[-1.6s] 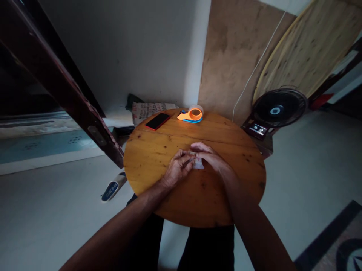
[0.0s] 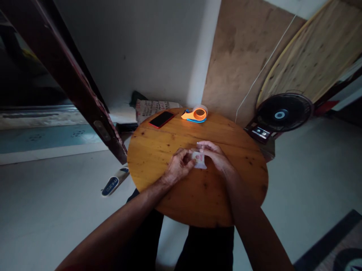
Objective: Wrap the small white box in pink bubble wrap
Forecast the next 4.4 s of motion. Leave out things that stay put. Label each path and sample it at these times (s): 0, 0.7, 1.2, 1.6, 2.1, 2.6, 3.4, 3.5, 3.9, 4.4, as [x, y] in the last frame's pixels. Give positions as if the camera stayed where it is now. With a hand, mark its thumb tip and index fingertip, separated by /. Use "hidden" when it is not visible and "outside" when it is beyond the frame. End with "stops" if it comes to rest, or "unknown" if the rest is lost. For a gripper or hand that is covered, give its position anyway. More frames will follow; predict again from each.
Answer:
right hand: [200, 150]/[199, 145] [200, 148]/[199, 149] [200, 155]/[198, 156] [203, 151]/[200, 152] [199, 155]/[196, 149] [200, 155]/[196, 149] [201, 152]/[198, 147] stops

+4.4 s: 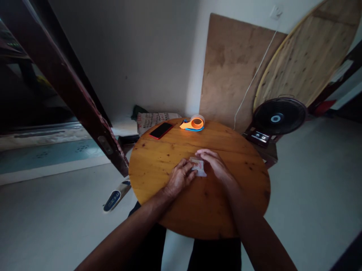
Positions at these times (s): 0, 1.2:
right hand: [201, 155]/[198, 154] [199, 160]/[198, 163]

